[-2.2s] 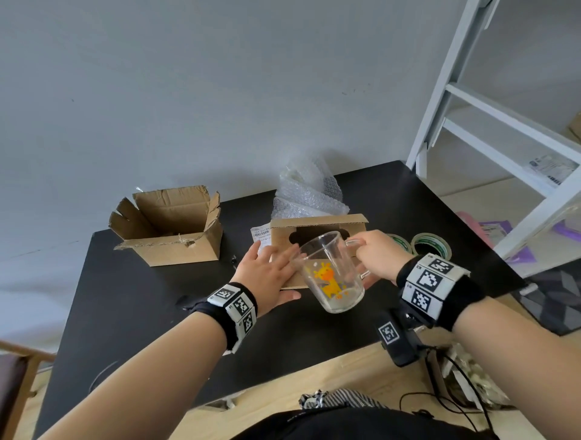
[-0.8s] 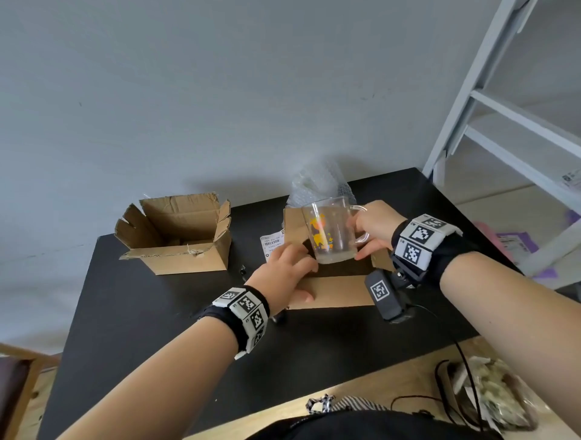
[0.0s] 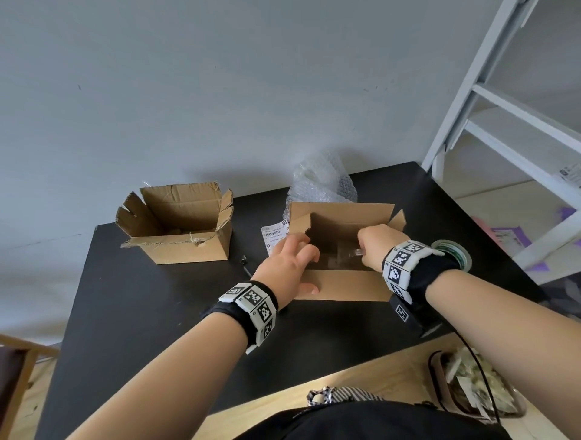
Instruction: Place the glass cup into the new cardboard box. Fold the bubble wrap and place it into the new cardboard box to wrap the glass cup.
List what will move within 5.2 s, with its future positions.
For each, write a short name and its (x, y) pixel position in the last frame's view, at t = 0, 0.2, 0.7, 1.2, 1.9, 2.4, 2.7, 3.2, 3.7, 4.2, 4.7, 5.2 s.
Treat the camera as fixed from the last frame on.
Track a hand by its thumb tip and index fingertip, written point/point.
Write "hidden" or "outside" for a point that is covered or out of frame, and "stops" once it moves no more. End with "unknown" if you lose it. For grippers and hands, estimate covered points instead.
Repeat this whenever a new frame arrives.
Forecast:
neat cardboard box with notched flaps: (343, 255) (343, 255) (342, 253) (335, 253) (325, 258) stops
crumpled bubble wrap piece: (313, 171) (313, 171) (313, 171) (313, 171) (313, 171) (313, 171) (313, 171) (309, 165) (315, 164) (302, 133) (299, 129) (303, 165)
left hand: (316, 287)/(314, 256) (317, 286)/(315, 255) (317, 284)/(308, 246) (315, 276)/(289, 241) (309, 291)/(284, 281) (294, 199)/(285, 195) (290, 165)/(288, 166) (299, 167)/(291, 159) (290, 161)/(292, 158) (281, 129)/(275, 133) (284, 114)/(277, 117) (288, 140)/(288, 149)
right hand: (368, 251)/(366, 252) (366, 259)/(360, 258) (332, 258)/(344, 247) (349, 268)/(371, 254) (344, 272)/(369, 247) (336, 198)/(342, 190) (337, 163)/(333, 156) (330, 183)/(313, 148) (344, 162)/(331, 157) (332, 172)/(339, 147) (316, 107)/(319, 102) (326, 118)/(332, 121)

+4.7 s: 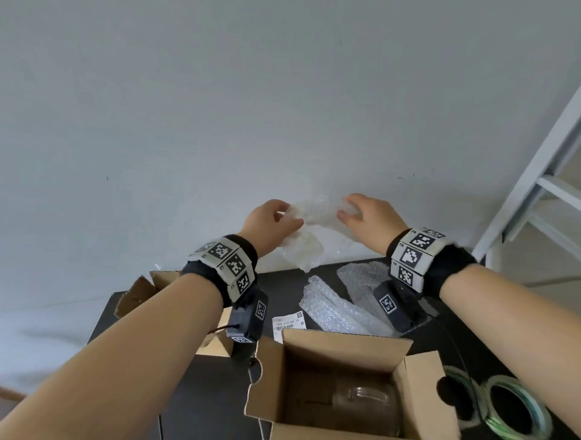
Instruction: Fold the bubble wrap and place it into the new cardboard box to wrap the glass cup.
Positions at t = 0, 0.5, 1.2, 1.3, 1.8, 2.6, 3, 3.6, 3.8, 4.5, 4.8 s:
neat cardboard box with notched flaps: (343, 395) (343, 395) (343, 395) (343, 395) (343, 395) (343, 395) (343, 395) (343, 403) (344, 405) (344, 408) (342, 401)
crumpled bubble wrap piece: (315, 232) (310, 295) (311, 294) (317, 293) (315, 277) (329, 286) (321, 344) (306, 393) (310, 400) (298, 399) (317, 398)
left hand: (299, 216)/(293, 215) (292, 268)/(294, 269) (298, 282)/(301, 258) (302, 274)/(302, 273) (320, 282)/(306, 262) (324, 286)/(320, 286) (284, 295)/(294, 316) (284, 431)/(278, 349) (284, 431)/(275, 348) (286, 431)/(276, 348) (294, 359)/(275, 314)
right hand: (337, 210)/(342, 199) (341, 242)/(348, 247) (341, 267)/(347, 267) (355, 266)/(362, 265) (331, 269)/(334, 253) (310, 313)/(346, 293) (328, 328)/(322, 299) (294, 366)/(304, 370) (307, 381)/(305, 376) (319, 402)/(302, 391) (325, 334)/(317, 344)

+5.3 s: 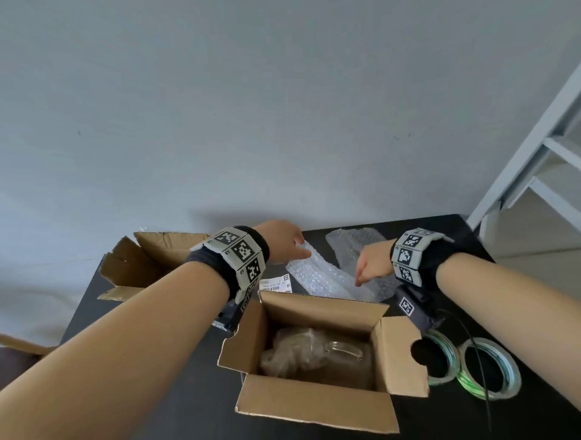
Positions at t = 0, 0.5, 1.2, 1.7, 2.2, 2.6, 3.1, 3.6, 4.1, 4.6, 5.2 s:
bubble wrap sheet: (334, 274) (347, 222) (305, 254) (303, 255) (307, 265) (309, 309) (317, 342) (311, 353) (309, 355) (311, 356) (318, 357)
left hand: (311, 248)/(301, 240) (313, 239)/(295, 196) (274, 211)/(276, 214) (261, 267)/(261, 261) (251, 277)/(259, 276) (232, 291)/(239, 293) (266, 341)/(277, 321) (315, 383)/(289, 389) (314, 386)/(295, 379) (305, 368)/(282, 376) (315, 250)/(308, 253)
right hand: (355, 282)/(356, 282) (357, 208)/(351, 199) (318, 251)/(321, 219) (336, 256)/(341, 245) (359, 280)/(350, 264) (371, 306)/(348, 316) (359, 348)/(350, 324) (349, 355)/(345, 349) (317, 387)/(332, 381) (320, 377)/(346, 385) (391, 258)/(382, 262)

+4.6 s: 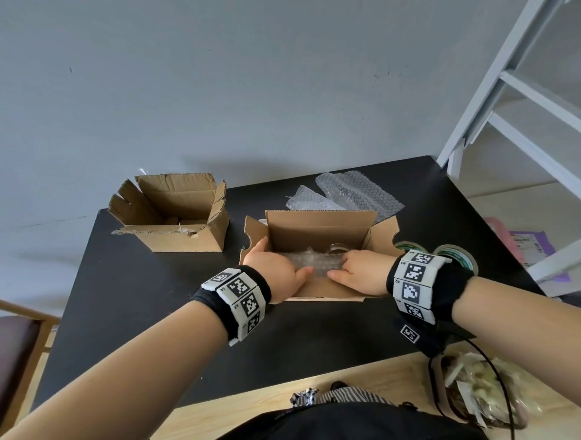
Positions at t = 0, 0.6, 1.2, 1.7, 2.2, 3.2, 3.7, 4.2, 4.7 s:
bubble wrap sheet: (360, 193) (360, 193) (357, 187) (350, 106) (305, 134) (293, 172) (299, 175) (306, 182) (311, 206)
left hand: (312, 265)/(290, 281) (315, 168)/(307, 175) (326, 161)/(319, 168) (323, 125)/(283, 84) (271, 113)/(261, 113) (248, 153)/(239, 135) (262, 164)/(258, 157) (244, 183)/(257, 165) (265, 207)/(266, 187)
right hand: (325, 270)/(345, 280) (378, 173)/(370, 179) (367, 210)/(371, 215) (389, 116)/(375, 122) (330, 123)/(333, 99) (335, 145)/(338, 121) (335, 143)/(340, 136) (346, 157)/(341, 153) (351, 170)/(349, 176)

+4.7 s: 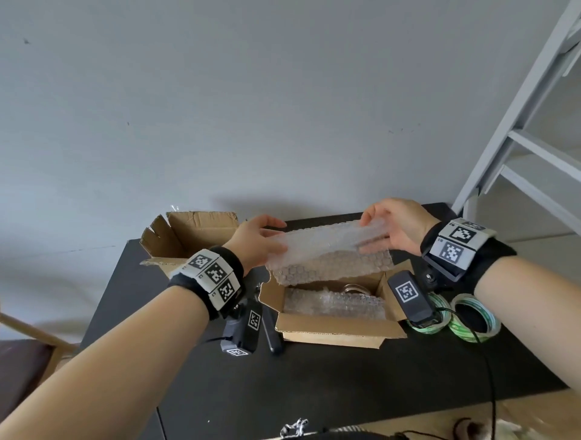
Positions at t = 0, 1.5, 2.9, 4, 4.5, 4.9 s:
bubble wrap sheet: (329, 249) (324, 302) (336, 302) stops
bubble wrap sheet: (335, 244) (335, 244) (335, 244) (355, 227) (352, 195) (345, 254)
left hand: (285, 248)/(287, 229) (333, 323)/(316, 320) (336, 257)/(326, 261) (326, 214)/(321, 216) (324, 212)/(317, 154) (314, 244)/(316, 232)
right hand: (367, 217)/(365, 223) (347, 310)/(345, 304) (372, 245)/(372, 254) (373, 225)/(362, 228) (385, 184)/(371, 175) (370, 236)/(365, 229)

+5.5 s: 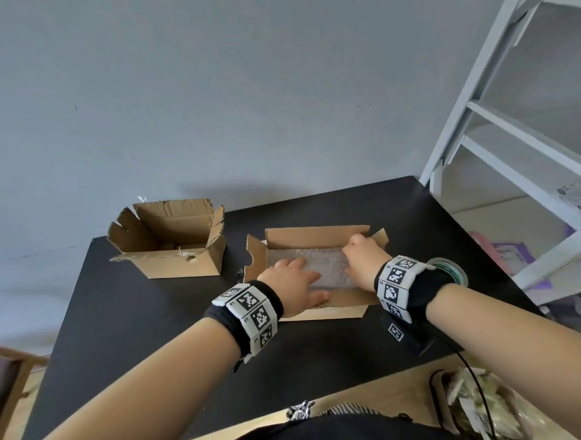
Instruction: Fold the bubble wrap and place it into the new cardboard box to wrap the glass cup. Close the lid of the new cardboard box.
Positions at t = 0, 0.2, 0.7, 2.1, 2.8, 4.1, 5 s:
left hand: (327, 292)/(319, 273) (330, 294)/(319, 278) (331, 295)/(320, 280) (300, 289)/(280, 264) (303, 291)/(301, 258) (305, 326)/(302, 269) (296, 279)/(288, 229)
right hand: (351, 266)/(345, 256) (341, 266)/(335, 260) (333, 276)/(325, 272) (335, 243)/(338, 234) (335, 250)/(330, 226) (322, 324)/(334, 262) (337, 279)/(337, 236)

